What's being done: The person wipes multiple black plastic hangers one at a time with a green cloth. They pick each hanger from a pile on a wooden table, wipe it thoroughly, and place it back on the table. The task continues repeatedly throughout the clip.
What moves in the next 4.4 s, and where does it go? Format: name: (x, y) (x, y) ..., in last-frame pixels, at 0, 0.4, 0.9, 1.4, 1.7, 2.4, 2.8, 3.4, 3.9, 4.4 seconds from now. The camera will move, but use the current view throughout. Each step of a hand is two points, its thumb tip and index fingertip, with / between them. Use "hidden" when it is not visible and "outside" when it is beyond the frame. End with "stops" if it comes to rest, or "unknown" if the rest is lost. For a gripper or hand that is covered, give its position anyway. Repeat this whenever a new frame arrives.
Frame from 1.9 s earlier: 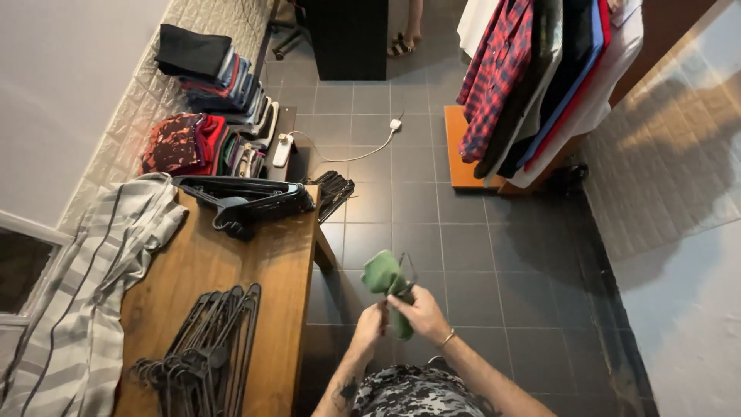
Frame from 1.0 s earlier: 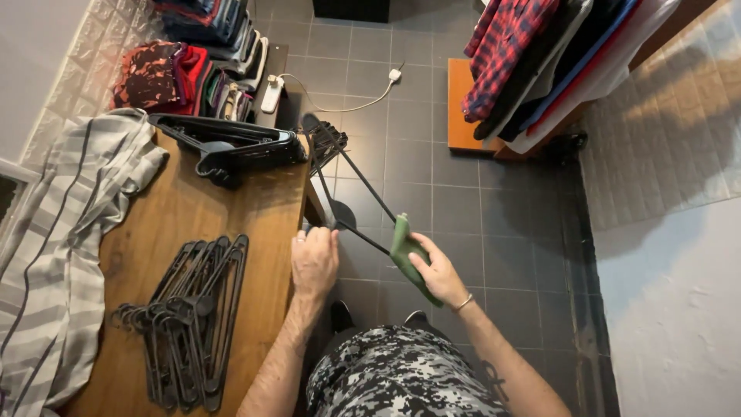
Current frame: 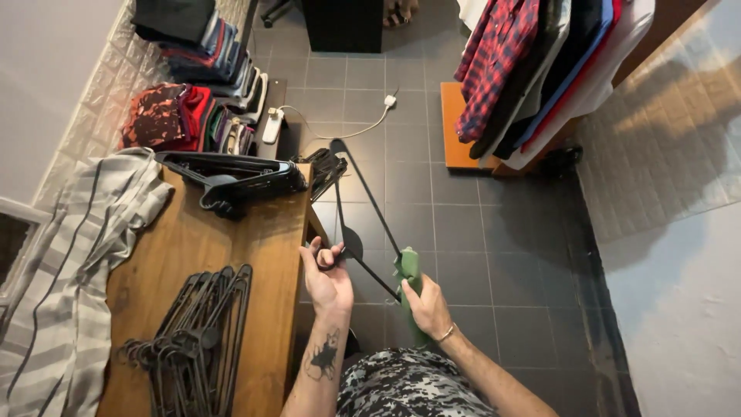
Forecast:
green cloth: (409, 278) (400, 283) (415, 254) (449, 229) (424, 262) (377, 298) (407, 275) (394, 274) (402, 239) (390, 255)
black plastic hanger: (365, 229) (359, 225) (401, 240) (386, 274) (340, 293) (348, 306) (334, 298) (400, 249) (412, 253) (410, 264)
left hand: (298, 249)/(318, 240) (298, 247)/(315, 276) (349, 247)/(349, 276) (349, 252)/(342, 285) (341, 261)/(330, 287) (354, 257)/(337, 278) (321, 248)/(323, 280) (295, 244)/(318, 271) (329, 224)/(343, 246) (337, 229)/(351, 251)
right hand: (406, 280)/(404, 285) (397, 277)/(395, 287) (418, 240)/(412, 247) (461, 213)/(446, 216) (418, 261)/(420, 260) (373, 310)/(391, 303) (397, 282)/(414, 280) (400, 278)/(393, 265) (443, 227)/(403, 215) (388, 256)/(386, 254)

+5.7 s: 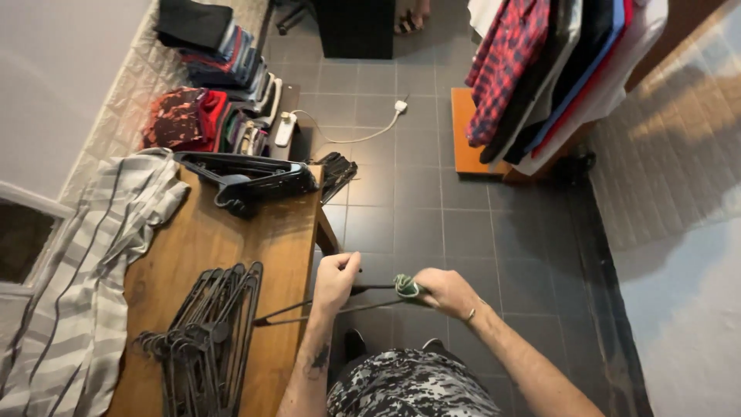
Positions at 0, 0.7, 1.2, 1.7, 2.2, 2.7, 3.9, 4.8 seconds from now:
green cloth: (406, 286) (410, 269) (370, 316) (419, 261) (395, 281) (386, 287) (369, 211) (311, 168)
black plastic hanger: (347, 300) (392, 264) (362, 236) (322, 215) (320, 238) (380, 242) (246, 252) (231, 147)
left hand: (358, 256)/(351, 278) (325, 241)/(329, 264) (280, 233)/(291, 265) (289, 244)/(293, 264) (272, 246)/(279, 267) (311, 238)/(321, 261) (213, 262)/(225, 276) (220, 168)/(210, 173)
right hand: (412, 295)/(414, 288) (433, 255)/(416, 254) (366, 312)/(364, 314) (417, 255)/(412, 255) (385, 282)/(390, 284) (376, 281)/(383, 282) (360, 209)/(358, 182) (309, 175)/(307, 173)

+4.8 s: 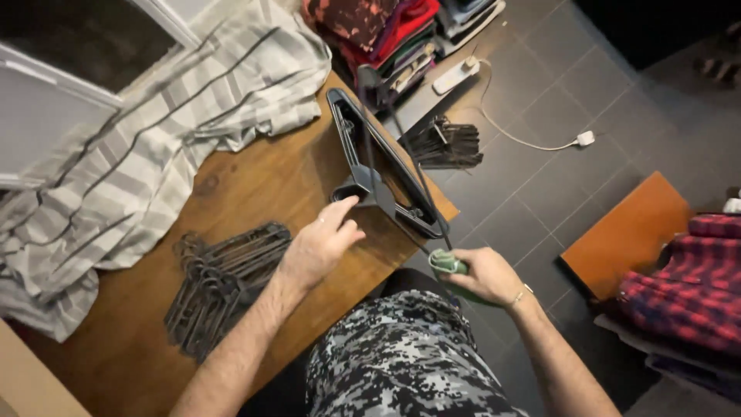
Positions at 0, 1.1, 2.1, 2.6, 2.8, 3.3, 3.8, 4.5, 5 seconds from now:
green cloth: (449, 269) (445, 236) (385, 285) (384, 367) (412, 357) (456, 387) (515, 405) outside outside
black plastic hanger: (394, 174) (377, 169) stops
black plastic hanger: hidden hidden (276, 290) (284, 279) (280, 282) (338, 340) (447, 410) outside outside
left hand: (364, 229)/(350, 224) (355, 211)/(342, 189) (277, 291)/(277, 290) (285, 273)/(284, 273) (281, 276)/(282, 275) (348, 337)/(349, 333) outside outside outside
right hand: (441, 279)/(441, 264) (433, 247)/(437, 222) (410, 263)/(378, 262) (410, 348)/(379, 342) (444, 349)/(407, 328) (487, 400)/(467, 373) (483, 416)/(503, 407) outside outside

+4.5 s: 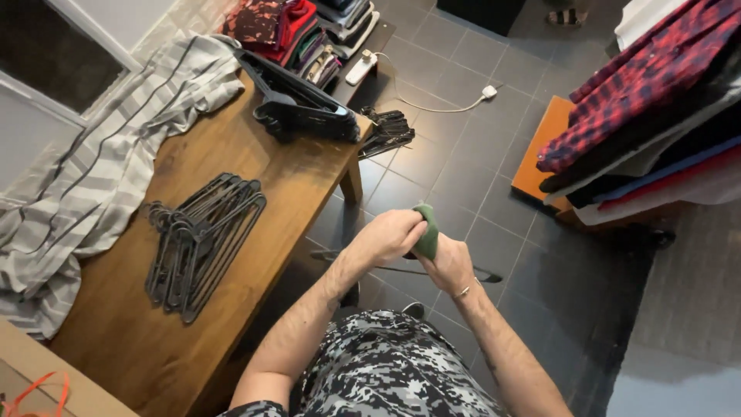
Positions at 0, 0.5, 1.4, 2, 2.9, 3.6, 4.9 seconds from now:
green cloth: (426, 232) (478, 202) (407, 212) (414, 201) (415, 197) (395, 208) (392, 244)
black plastic hanger: (405, 262) (391, 216) (414, 199) (428, 196) (429, 204) (405, 202) (375, 209)
left hand: (426, 225)/(412, 232) (370, 197)/(366, 213) (373, 199)/(372, 236) (394, 226)/(393, 240) (409, 233)/(406, 255) (357, 188)/(351, 217) (387, 267)/(371, 270)
right hand: (412, 247)/(426, 245) (464, 207)/(475, 207) (438, 213)/(412, 192) (417, 213)/(405, 213) (432, 182)/(414, 195) (405, 198)/(402, 214) (389, 235)/(385, 231)

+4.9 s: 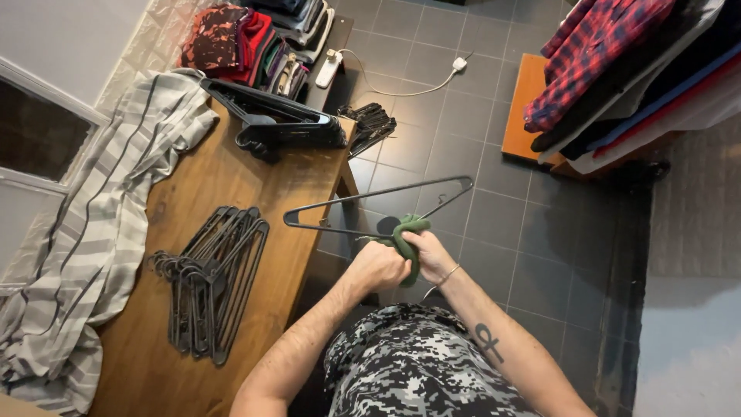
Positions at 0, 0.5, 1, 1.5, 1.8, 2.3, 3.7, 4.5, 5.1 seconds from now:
green cloth: (406, 240) (411, 228) (405, 234) (405, 228) (420, 215) (415, 209) (431, 203) (418, 213) (434, 202)
black plastic hanger: (382, 210) (385, 213) (378, 217) (365, 208) (360, 211) (380, 181) (394, 194) (426, 207) (404, 189)
left hand: (408, 264)/(393, 271) (374, 211)/(361, 193) (354, 213)/(360, 226) (337, 209)/(347, 222) (335, 211)/(349, 218) (373, 212)/(370, 203) (381, 220)/(380, 235) (399, 220)/(396, 238) (366, 210)/(367, 235)
right hand: (402, 232)/(396, 228) (403, 239)/(412, 234) (402, 247)/(407, 246) (394, 243)/(394, 241) (419, 203)/(418, 199) (400, 224)/(404, 209) (437, 213)/(431, 208) (412, 205)/(414, 207) (429, 196)/(423, 202)

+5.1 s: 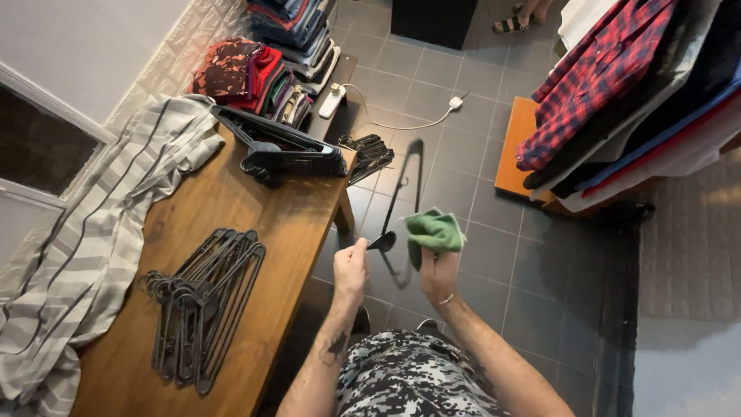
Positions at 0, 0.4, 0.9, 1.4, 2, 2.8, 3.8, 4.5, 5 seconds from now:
green cloth: (432, 234) (395, 247) (459, 203) (399, 256) (425, 237) (446, 214) (414, 262) (437, 213) (400, 226)
black plastic hanger: (403, 220) (381, 256) (348, 234) (379, 261) (356, 263) (384, 253) (335, 197) (376, 212) (359, 214)
left hand: (364, 238)/(365, 263) (378, 247)/(371, 269) (323, 238)/(322, 257) (373, 251)/(369, 266) (323, 253)/(318, 269) (351, 241)/(337, 259) (302, 222)/(298, 249) (366, 248)/(373, 271) (359, 252)/(372, 275)
right hand: (427, 229)/(421, 234) (402, 258)/(401, 242) (458, 210)/(452, 187) (401, 262)/(400, 254) (430, 238)/(426, 234) (456, 207)/(439, 205) (418, 247)/(410, 240) (456, 198)/(448, 190) (417, 209)/(411, 200)

